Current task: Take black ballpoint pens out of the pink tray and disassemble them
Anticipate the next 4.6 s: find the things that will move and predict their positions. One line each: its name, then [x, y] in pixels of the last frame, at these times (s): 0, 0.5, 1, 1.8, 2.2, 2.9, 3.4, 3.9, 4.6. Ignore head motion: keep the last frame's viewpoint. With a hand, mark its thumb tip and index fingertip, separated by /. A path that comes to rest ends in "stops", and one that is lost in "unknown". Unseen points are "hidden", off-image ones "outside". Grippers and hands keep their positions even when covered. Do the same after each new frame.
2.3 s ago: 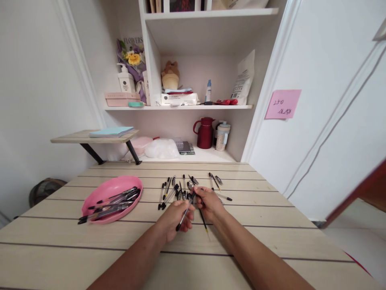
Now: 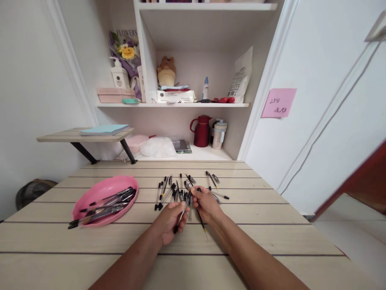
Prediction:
black ballpoint pen with clear barrel: hidden hidden hidden hidden hidden [152, 178] [181, 208] [178, 211] [179, 208]
black pen ink refill: hidden hidden [216, 174] [202, 197] hidden hidden hidden hidden hidden
left hand: [187, 202]/[188, 210] [189, 206]/[183, 212] [189, 210]/[187, 219] [186, 217]/[187, 210] [149, 192]/[151, 188] [150, 188]/[148, 187] [186, 199]/[188, 205] [186, 199]/[186, 206] [184, 198]/[184, 207]
right hand: [190, 188]/[193, 190] [200, 192]/[201, 195] [224, 164]/[225, 170] [206, 196]/[202, 192] [205, 195]/[205, 196] [191, 186]/[189, 193] [191, 183]/[188, 186] [192, 181]/[196, 188] [190, 183]/[192, 189]

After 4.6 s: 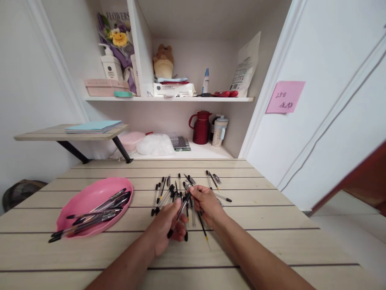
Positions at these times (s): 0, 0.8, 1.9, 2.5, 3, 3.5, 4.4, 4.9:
black ballpoint pen with clear barrel: [179, 215] [180, 214] [179, 209] [181, 215] [183, 224] stops
black ballpoint pen with clear barrel: hidden hidden hidden hidden hidden [111, 187] [178, 231] [178, 222]
left hand: [184, 204]/[183, 213] [183, 208]/[184, 220] [180, 213]/[181, 208] [181, 222]/[184, 210] [159, 203]/[159, 200] [108, 190]/[110, 192] [186, 213]/[188, 222] [186, 212]/[181, 217]
right hand: [190, 187]/[192, 193] [211, 173]/[213, 179] [206, 188]/[204, 186] [200, 208]/[203, 205] [196, 207]/[196, 210] [187, 210]/[189, 215] [201, 177]/[203, 180] [185, 192]/[190, 197]

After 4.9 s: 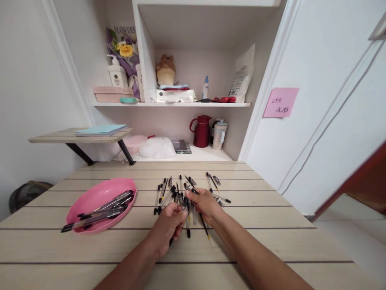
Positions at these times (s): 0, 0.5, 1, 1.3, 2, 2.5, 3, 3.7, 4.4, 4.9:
black ballpoint pen with clear barrel: [180, 219] [179, 216] [176, 217] [174, 208] [176, 209] [184, 208] [176, 221] stops
black pen ink refill: hidden hidden [195, 190] [213, 186] [200, 196] hidden hidden hidden hidden hidden
left hand: [187, 209]/[183, 215] [185, 206]/[186, 214] [182, 204]/[184, 215] [179, 207]/[177, 212] [178, 211]/[181, 210] [193, 208]/[192, 206] [191, 202]/[191, 200] [188, 197]/[192, 194] [112, 195]/[115, 191] [106, 191]/[104, 196]
right hand: [186, 191]/[191, 196] [189, 188]/[190, 191] [202, 177]/[202, 180] [219, 172]/[218, 176] [198, 195]/[202, 194] [194, 186]/[197, 191] [201, 197]/[201, 194] [200, 199]/[198, 196] [209, 183]/[206, 183] [205, 183]/[204, 186]

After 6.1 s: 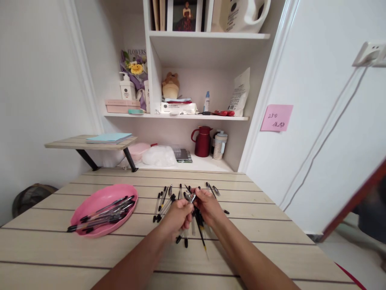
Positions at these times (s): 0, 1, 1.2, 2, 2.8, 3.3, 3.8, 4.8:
black ballpoint pen with clear barrel: [188, 206] [185, 217] [187, 211] [186, 219] [186, 218] [187, 217] [184, 213] [186, 208]
right hand: [197, 189]/[193, 192] [195, 192]/[193, 189] [198, 190]/[194, 184] [200, 200]/[206, 201] [193, 195]/[192, 197] [195, 193]/[193, 196] [194, 192]/[194, 195] [193, 189]/[193, 196]

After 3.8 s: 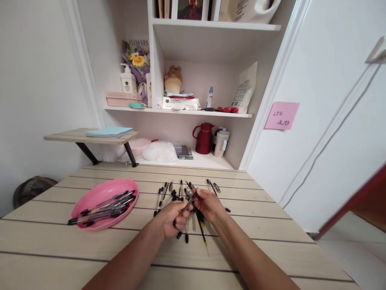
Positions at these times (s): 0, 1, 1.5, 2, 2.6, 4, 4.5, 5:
black ballpoint pen with clear barrel: [185, 209] [187, 204] [184, 209] [184, 207] [174, 221] hidden hidden hidden
black ballpoint pen with clear barrel: hidden hidden hidden hidden hidden [184, 210] [186, 217] [185, 223]
left hand: [190, 201]/[191, 210] [191, 202]/[192, 205] [190, 205]/[190, 210] [190, 207]/[191, 211] [181, 200]/[179, 198] [190, 204]/[190, 207] [193, 209]/[192, 211] [194, 212]/[193, 208]
right hand: [196, 188]/[195, 192] [195, 186]/[194, 192] [200, 186]/[202, 188] [198, 187]/[201, 193] [206, 187]/[207, 189] [196, 188]/[192, 191] [193, 188]/[192, 195] [204, 191]/[205, 192]

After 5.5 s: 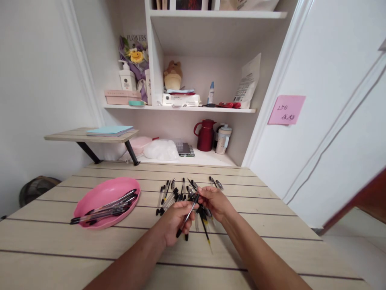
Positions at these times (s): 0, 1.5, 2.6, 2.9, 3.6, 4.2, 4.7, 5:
black ballpoint pen with clear barrel: [187, 217] [181, 224] [186, 208] [180, 213] [177, 221] hidden hidden hidden
black ballpoint pen with clear barrel: hidden hidden hidden hidden [116, 198] [189, 206] [190, 210] [198, 202]
left hand: [194, 206]/[196, 207] [194, 207]/[194, 215] [190, 207]/[191, 208] [190, 203]/[188, 203] [111, 204]/[111, 205] [196, 208]/[188, 209] [200, 199]/[198, 204] [204, 204]/[204, 199]
right hand: [198, 188]/[200, 196] [212, 178]/[211, 181] [213, 179]/[214, 182] [204, 194]/[205, 194] [203, 193]/[202, 197] [193, 189]/[196, 197] [198, 186]/[195, 189] [205, 181]/[202, 182]

